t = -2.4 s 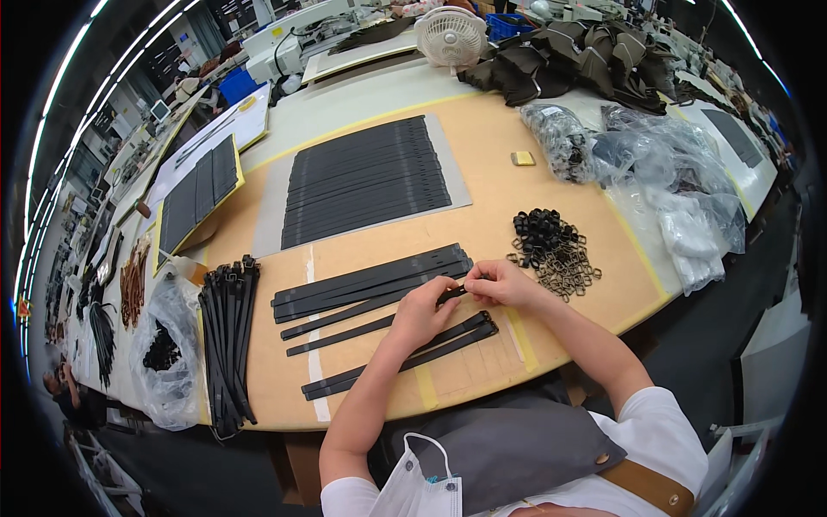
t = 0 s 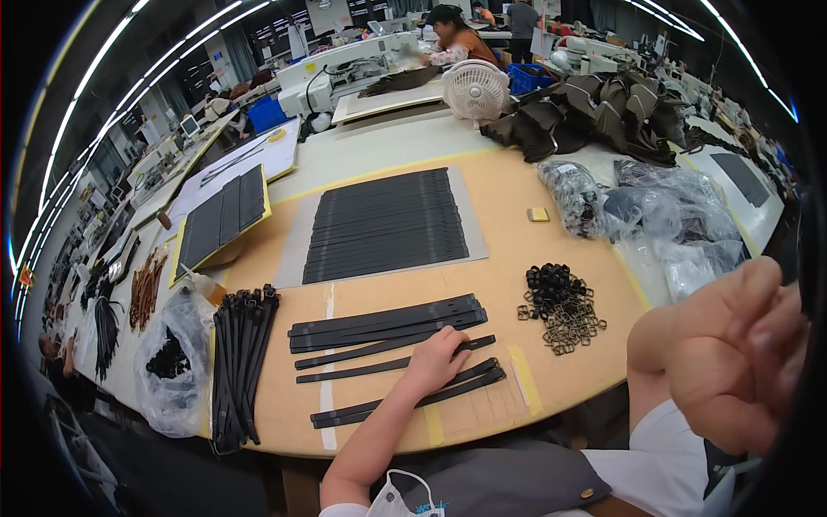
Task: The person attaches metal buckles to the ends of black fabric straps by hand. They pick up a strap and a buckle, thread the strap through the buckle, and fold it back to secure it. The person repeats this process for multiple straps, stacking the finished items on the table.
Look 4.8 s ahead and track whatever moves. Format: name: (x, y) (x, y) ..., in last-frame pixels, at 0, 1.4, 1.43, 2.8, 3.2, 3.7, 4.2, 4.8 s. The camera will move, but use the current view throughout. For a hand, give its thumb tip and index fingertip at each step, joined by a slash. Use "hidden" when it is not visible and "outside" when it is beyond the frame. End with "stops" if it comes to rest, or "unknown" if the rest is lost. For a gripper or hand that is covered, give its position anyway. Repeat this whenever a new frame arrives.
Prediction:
metal buckle: hidden hidden hidden (527, 313) (517, 314) (471, 334) stops
right hand: (721, 463)/(764, 418) (304, 491)/outside (304, 491)/outside (531, 319)/(533, 310) (520, 319)/(518, 310) (471, 335)/(463, 330) (469, 337)/(464, 333) (476, 334)/(467, 330)

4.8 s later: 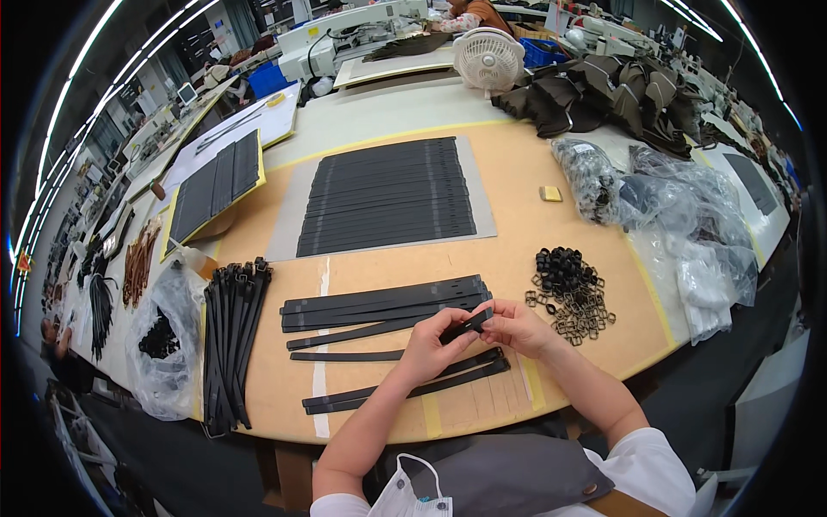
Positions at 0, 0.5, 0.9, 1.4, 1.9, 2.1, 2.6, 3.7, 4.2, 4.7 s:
metal buckle: (483, 324) (488, 311) (478, 315) (470, 323) (469, 323) (472, 323) (572, 282) hidden hidden hidden
metal buckle: hidden hidden hidden hidden hidden hidden (532, 299) (513, 325) (511, 328) (493, 310)
right hand: (486, 320)/(477, 315) (496, 302)/(483, 297) (487, 311)/(480, 303) (478, 316)/(473, 312) (480, 315)/(478, 319) (482, 315)/(480, 319) (570, 280)/(569, 280) (517, 319)/(518, 315) (516, 334)/(517, 328) (497, 303)/(495, 300)

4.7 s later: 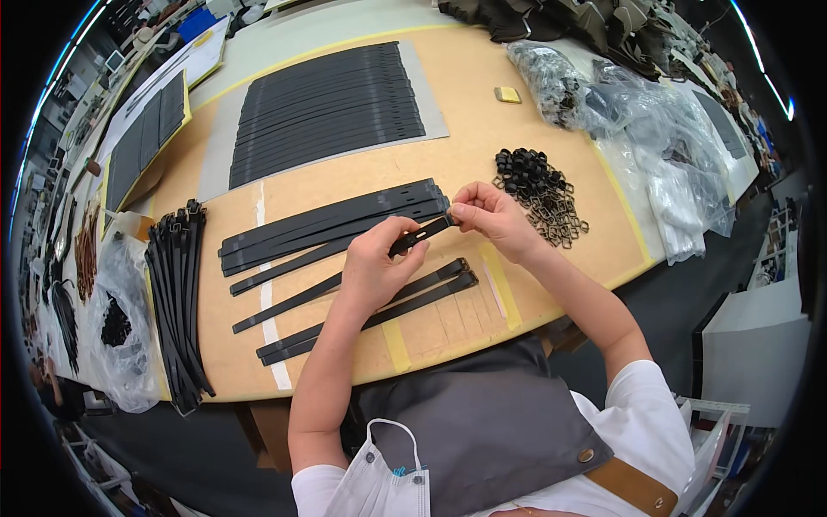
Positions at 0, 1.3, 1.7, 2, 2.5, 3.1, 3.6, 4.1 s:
metal buckle: (452, 217) (419, 248) (423, 248) (426, 255) (423, 253) (424, 237) (424, 253) hidden
left hand: (423, 244)/(416, 231) (425, 255)/(415, 241) (425, 256)/(415, 242) (430, 263)/(421, 248) (428, 260)/(419, 245) (419, 252)/(411, 237) (433, 263)/(425, 247) (424, 262)/(415, 250)
right hand: (455, 208)/(452, 205) (433, 248)/(426, 239) (436, 249)/(435, 243) (435, 257)/(435, 245) (424, 252)/(429, 240) (451, 222)/(435, 224) (428, 254)/(429, 257) (433, 251)/(435, 253)

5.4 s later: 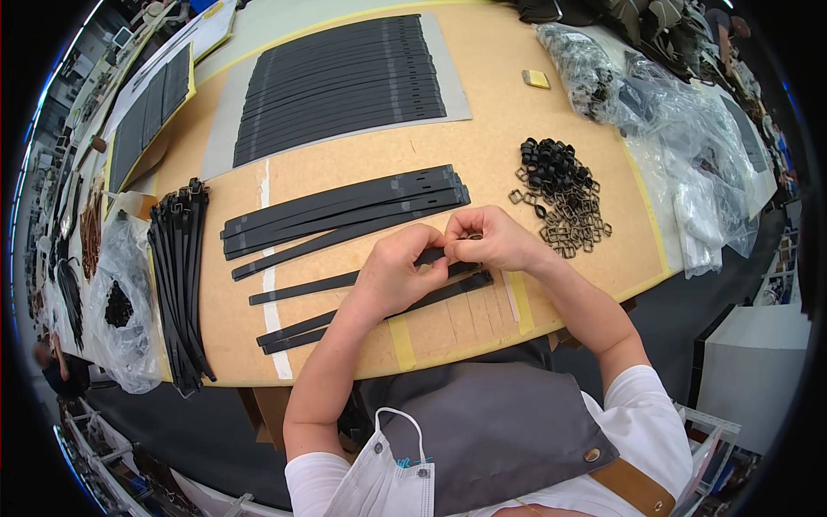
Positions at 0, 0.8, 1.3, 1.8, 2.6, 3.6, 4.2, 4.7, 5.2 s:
black strap: (351, 279) (353, 285) (353, 300) (378, 297) stops
black strap: hidden hidden (347, 221) (338, 233) (342, 262) stops
metal buckle: hidden hidden hidden hidden hidden (517, 196) (500, 211) (499, 215) (469, 215)
left hand: (442, 261)/(440, 245) (448, 262)/(441, 249) (444, 271)/(439, 262) (419, 236)/(419, 218) (433, 243)/(428, 222) (434, 246)/(432, 225) (429, 244)/(428, 226) (431, 244)/(428, 225) (430, 238)/(422, 221)
right hand: (446, 250)/(451, 252) (442, 253)/(454, 260) (454, 210)/(458, 192) (451, 220)/(453, 220) (488, 212)/(476, 206) (529, 172)/(526, 169) (506, 201)/(508, 199) (506, 218)/(506, 211) (475, 196)/(473, 196)

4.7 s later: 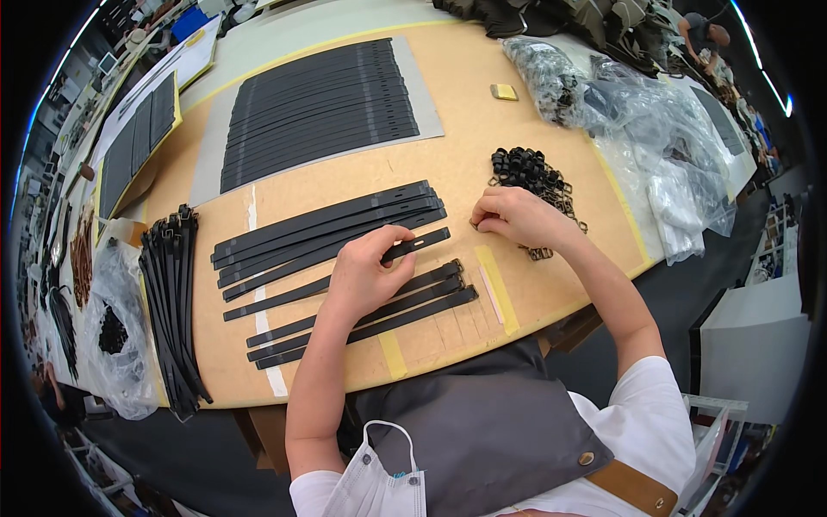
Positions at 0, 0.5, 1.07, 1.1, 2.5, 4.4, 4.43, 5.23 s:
metal buckle: (476, 224) (446, 224) (417, 239) (416, 239) (414, 254) hidden hidden hidden
left hand: (412, 255)/(408, 237) (411, 249)/(402, 234) (413, 250)/(405, 237) (414, 250)/(405, 237) (420, 263)/(411, 246) (420, 269)/(412, 255) (420, 269)/(412, 255) (424, 271)/(419, 254)
right hand: (482, 227)/(482, 220) (450, 206)/(448, 208) (426, 241)/(431, 233) (426, 241)/(430, 233) (432, 233)/(430, 230) (428, 256)/(433, 257) stops

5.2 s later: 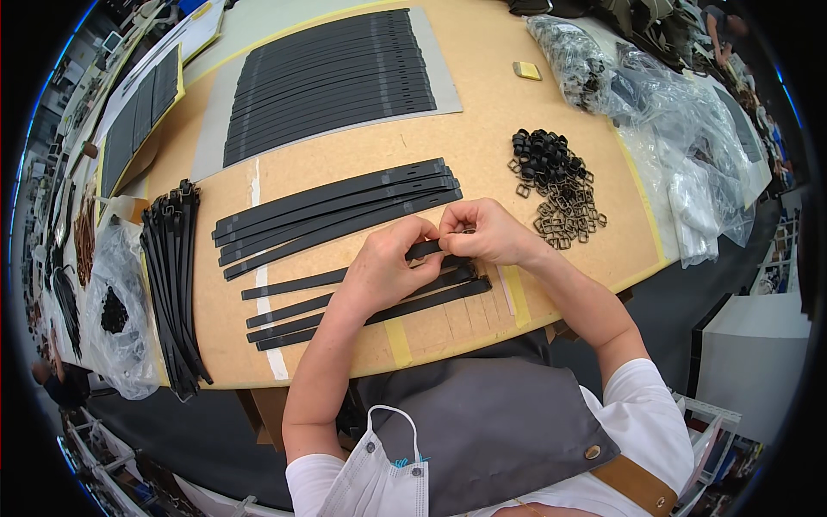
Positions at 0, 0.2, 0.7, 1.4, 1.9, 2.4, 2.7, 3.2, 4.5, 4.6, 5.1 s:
black strap: (344, 275) (343, 275) (345, 269) (349, 274) (351, 279) (365, 280) stops
black strap: hidden hidden hidden hidden (338, 215) (337, 252) (340, 247) (341, 253) (338, 269) stops
small black keeper loop: hidden hidden hidden hidden hidden hidden (537, 159) (491, 198) (416, 233) stops
metal buckle: hidden hidden hidden hidden hidden hidden hidden hidden (515, 200) (511, 202) (490, 215)
left hand: (435, 256)/(431, 237) (435, 255)/(433, 239) (436, 258)/(434, 244) (422, 259)/(432, 232) (429, 251)/(427, 245) (419, 240)/(417, 228) (422, 234)/(418, 222) (430, 235)/(426, 216) (429, 239)/(427, 221) (425, 238)/(423, 222) (424, 238)/(420, 222)
right hand: (441, 244)/(444, 243) (442, 244)/(445, 244) (443, 249)/(444, 254) (438, 250)/(455, 252) (445, 190)/(450, 178) (446, 231)/(448, 220) (536, 163)/(539, 157) (498, 196)/(497, 189) (521, 188)/(527, 184) (515, 199)/(522, 196) (503, 210)/(502, 204)

